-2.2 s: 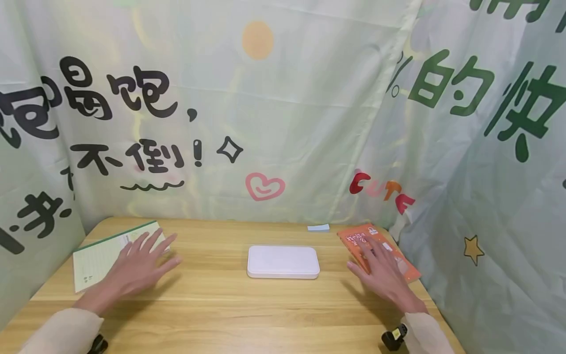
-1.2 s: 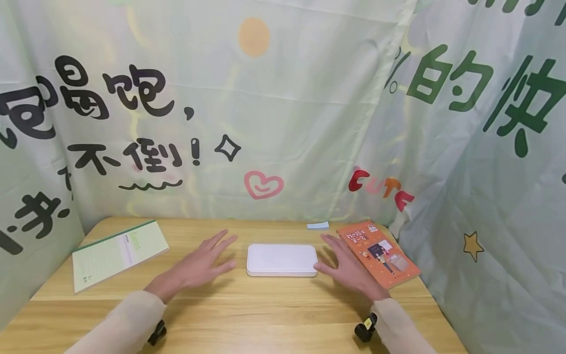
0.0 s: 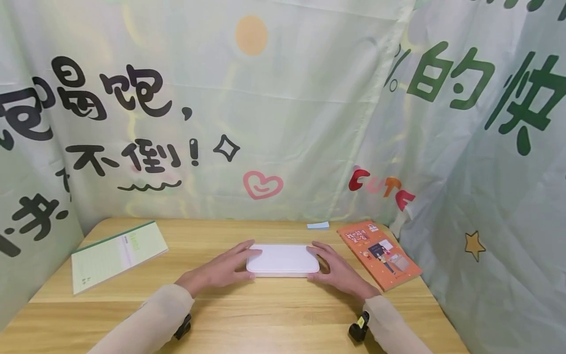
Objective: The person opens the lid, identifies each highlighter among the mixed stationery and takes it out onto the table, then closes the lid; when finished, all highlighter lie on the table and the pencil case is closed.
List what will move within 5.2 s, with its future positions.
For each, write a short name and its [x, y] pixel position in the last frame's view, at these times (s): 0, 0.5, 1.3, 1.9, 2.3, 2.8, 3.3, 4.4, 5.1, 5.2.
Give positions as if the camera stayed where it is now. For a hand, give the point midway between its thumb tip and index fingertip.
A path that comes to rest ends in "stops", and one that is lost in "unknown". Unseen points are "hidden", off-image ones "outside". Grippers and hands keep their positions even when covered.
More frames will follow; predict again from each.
left hand: [262, 265] [264, 264] [265, 263] [265, 264] [264, 265] [263, 257] [262, 248] [254, 230] [255, 255] [256, 256]
right hand: [311, 263] [312, 263] [309, 262] [309, 263] [309, 264] [310, 262] [312, 257] [316, 252] stops

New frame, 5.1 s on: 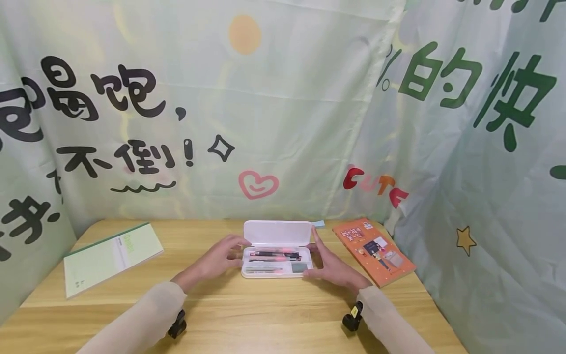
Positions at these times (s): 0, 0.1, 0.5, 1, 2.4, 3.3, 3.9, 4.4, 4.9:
pink highlighter: hidden hidden hidden [270, 250] [270, 250] [274, 251] [276, 250] [257, 239] [219, 238]
left hand: [251, 255] [252, 256] [255, 253] [255, 254] [255, 255] [267, 251] [268, 252] [246, 240] [209, 240]

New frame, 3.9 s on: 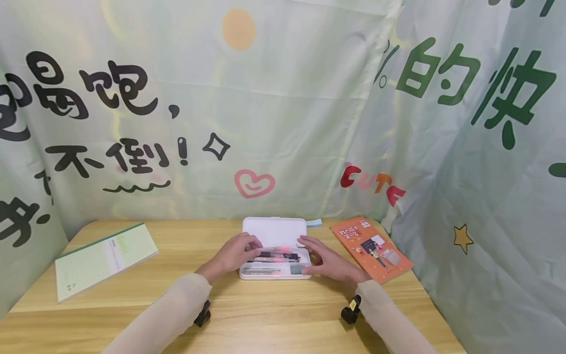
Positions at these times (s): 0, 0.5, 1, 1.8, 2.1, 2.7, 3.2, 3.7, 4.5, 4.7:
pink highlighter: [272, 250] [254, 239] [214, 239] [207, 247] stops
left hand: [265, 251] [243, 240] [205, 240] [198, 250] [198, 249] [197, 248] [204, 244] [242, 253] [256, 260] [256, 261]

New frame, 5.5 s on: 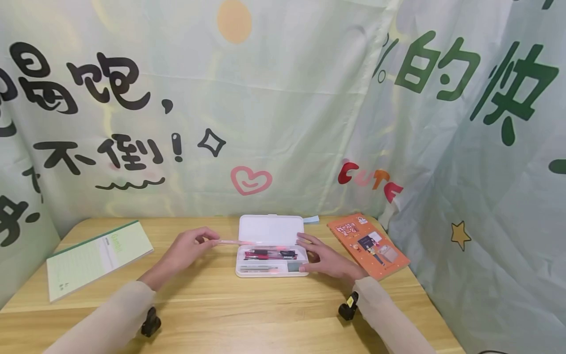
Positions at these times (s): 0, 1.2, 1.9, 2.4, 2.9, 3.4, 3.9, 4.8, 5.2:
pink highlighter: [235, 242] [200, 252] [200, 254] [198, 254] stops
pink highlighter: [259, 269] [259, 269] [259, 269] [259, 269] [259, 269] [260, 269] [260, 271] [214, 250] [200, 260]
left hand: [222, 241] [186, 253] [187, 254] [227, 253] [249, 269] [251, 272] [250, 272] [202, 250] [186, 261]

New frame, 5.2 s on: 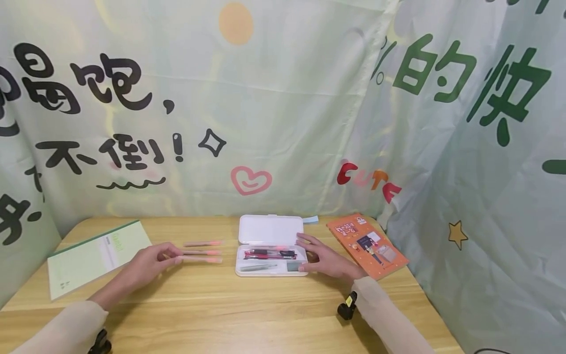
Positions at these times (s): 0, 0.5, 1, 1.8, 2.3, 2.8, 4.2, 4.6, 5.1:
pale green highlighter: [257, 267] [257, 267] [257, 267] [257, 267] [257, 267] [261, 269] [253, 266] [221, 258] [203, 269]
left hand: [186, 260] [184, 263] [183, 263] [237, 257] [250, 272] [253, 275] [244, 267] [213, 259] [192, 270]

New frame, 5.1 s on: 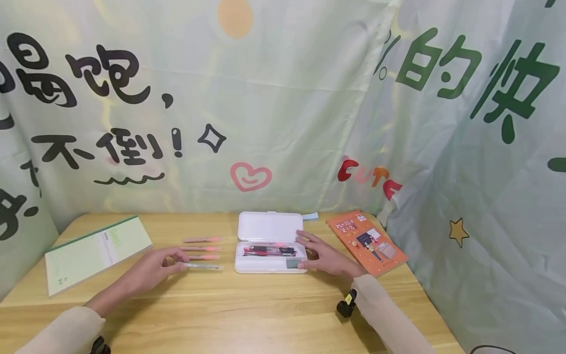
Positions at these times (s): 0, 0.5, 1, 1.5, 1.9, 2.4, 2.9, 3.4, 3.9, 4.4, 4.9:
left hand: [191, 267] [186, 270] [186, 271] [186, 271] [190, 268] [213, 257] [250, 249] [256, 250] [261, 247] [267, 246] [271, 245]

